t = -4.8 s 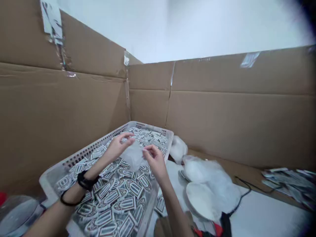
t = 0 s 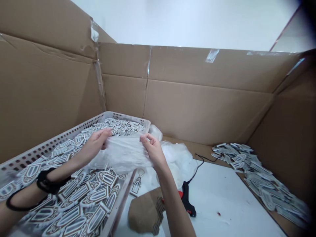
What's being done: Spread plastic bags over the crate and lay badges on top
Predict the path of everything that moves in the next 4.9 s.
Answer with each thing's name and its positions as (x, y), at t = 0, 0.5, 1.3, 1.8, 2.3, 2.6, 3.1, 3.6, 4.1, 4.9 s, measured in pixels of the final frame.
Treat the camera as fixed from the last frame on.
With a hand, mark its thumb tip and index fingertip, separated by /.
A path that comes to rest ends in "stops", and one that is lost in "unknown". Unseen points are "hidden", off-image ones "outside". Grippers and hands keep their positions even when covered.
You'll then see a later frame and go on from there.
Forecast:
clear plastic bag: (123, 153) (107, 143) (86, 158) stops
bundle of clear plastic bags: (169, 151) (161, 146) (143, 132) (94, 120) (100, 129) (96, 140) (106, 160) stops
clear plastic bag: hidden hidden hidden hidden hidden hidden (85, 125) (95, 140) (99, 127) (98, 143)
left hand: (114, 129)/(112, 138) (104, 125)/(105, 127) (115, 134)/(115, 124) (76, 113)/(86, 114) (84, 113)/(85, 124) (83, 116)/(90, 118) (81, 111)/(76, 119) (95, 121)/(88, 125) (86, 113)/(84, 116) (98, 121)/(102, 124)
right hand: (141, 135)/(142, 142) (158, 134)/(159, 141) (144, 131)/(146, 127) (113, 122)/(112, 123) (123, 131)/(120, 127) (108, 142)/(103, 122) (107, 134)/(107, 116) (101, 133)/(105, 135) (112, 127)/(119, 131) (104, 134)/(107, 132)

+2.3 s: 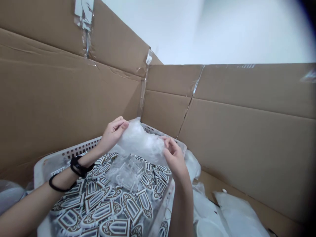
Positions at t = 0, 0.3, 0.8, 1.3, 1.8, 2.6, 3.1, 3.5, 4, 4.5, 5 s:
bundle of clear plastic bags: (141, 142) (135, 154) (138, 190) stops
clear plastic bag: hidden hidden (129, 134) (134, 154) (140, 140) (133, 156) (148, 156) (151, 153) (155, 144) (152, 138) (148, 151)
left hand: (130, 122)/(128, 132) (129, 125)/(133, 128) (129, 120)/(123, 126) (139, 133)/(131, 135) (133, 122)/(129, 124) (139, 132)/(141, 136) (142, 145)/(138, 154) (147, 152)/(142, 152) (147, 147)/(146, 153) (141, 136)/(135, 141) (140, 133)/(139, 143)
right hand: (162, 151)/(159, 145) (144, 159)/(143, 135) (147, 151)/(150, 129) (142, 148)/(145, 151) (153, 144)/(159, 151) (145, 150)/(145, 148) (164, 137)/(165, 145) (170, 134)/(169, 141) (178, 133)/(176, 139) (155, 140)/(156, 144) (159, 138)/(162, 144)

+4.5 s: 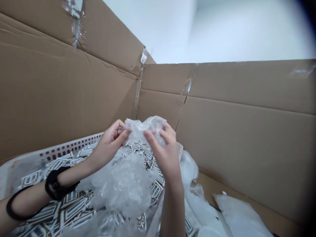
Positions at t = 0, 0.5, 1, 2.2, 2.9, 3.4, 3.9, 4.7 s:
clear plastic bag: (144, 131) (139, 146) (162, 140) hidden hidden hidden hidden hidden
clear plastic bag: hidden hidden hidden (147, 138) (147, 144) (140, 138) (132, 143) (156, 136)
left hand: (131, 128)/(125, 135) (131, 126)/(130, 138) (134, 173)/(132, 169) (138, 138)/(138, 140) (140, 141)/(139, 138) (122, 123)/(123, 129) (117, 123)/(119, 126) (137, 153)/(136, 155)
right hand: (148, 132)/(149, 138) (152, 131)/(155, 138) (173, 138)/(180, 135) (162, 130)/(161, 136) (167, 125)/(162, 142) (160, 125)/(168, 120) (138, 138)/(147, 144) (163, 137)/(173, 131)

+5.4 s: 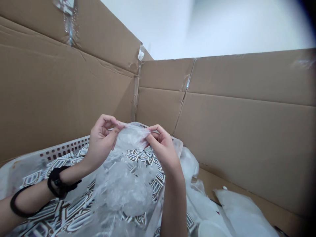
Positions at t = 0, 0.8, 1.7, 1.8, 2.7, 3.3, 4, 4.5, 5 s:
clear plastic bag: (131, 137) (137, 139) (139, 144) (138, 143) (144, 136) (144, 130) (137, 131) (138, 134) (145, 135)
left hand: (123, 124)/(115, 125) (131, 132)/(129, 140) (134, 134)/(133, 141) (131, 131)/(129, 141) (128, 131)/(127, 135) (123, 121)/(130, 135) (127, 125)/(129, 130) (126, 125)/(123, 132) (129, 129)/(127, 131)
right hand: (145, 133)/(146, 134) (145, 128)/(150, 141) (144, 133)/(142, 129) (147, 133)/(145, 128) (162, 125)/(163, 142) (165, 125)/(163, 117) (151, 137)/(166, 107) (158, 138)/(168, 108) (154, 127)/(152, 127)

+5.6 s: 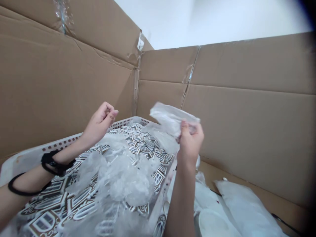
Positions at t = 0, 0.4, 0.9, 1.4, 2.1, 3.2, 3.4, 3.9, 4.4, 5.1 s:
clear plastic bag: (114, 142) (115, 147) (129, 132) (163, 122) hidden hidden hidden hidden hidden hidden
clear plastic bag: (89, 171) (89, 171) (89, 171) (89, 171) (89, 171) (129, 138) (135, 141) (144, 141) hidden hidden
clear plastic bag: (172, 120) (158, 132) hidden hidden hidden hidden hidden hidden hidden hidden
clear plastic bag: hidden hidden hidden (114, 160) (138, 129) hidden hidden hidden hidden hidden
clear plastic bag: hidden hidden hidden hidden hidden hidden hidden hidden (128, 133) (132, 142)
left hand: (122, 114)/(117, 119) (120, 143)/(121, 143) (126, 116)/(124, 126) (121, 147)/(115, 144) (119, 126)/(118, 123) (125, 124)/(132, 113) (133, 137)/(137, 121) (133, 164)/(131, 161) (123, 120)/(119, 124) (131, 122)/(134, 127)
right hand: (183, 119)/(185, 125) (156, 136)/(158, 126) (135, 135)/(138, 128) (170, 125)/(177, 124) (152, 127)/(153, 132) (142, 128)/(143, 130) (141, 126)/(143, 135) (155, 136)/(154, 129) (152, 122)/(152, 123) (147, 125)/(147, 136)

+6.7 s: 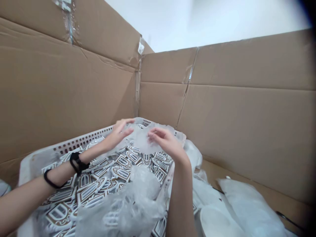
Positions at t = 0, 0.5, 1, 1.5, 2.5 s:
clear plastic bag: hidden (139, 126) (140, 118) (140, 128) (138, 132)
left hand: (131, 128)/(133, 122) (135, 127)/(134, 135) (123, 122)/(124, 130) (131, 125)/(132, 129) (116, 119)/(119, 138)
right hand: (148, 137)/(148, 141) (139, 129)/(142, 128) (148, 120)/(150, 123) (153, 123)/(153, 127) (159, 117)/(157, 126)

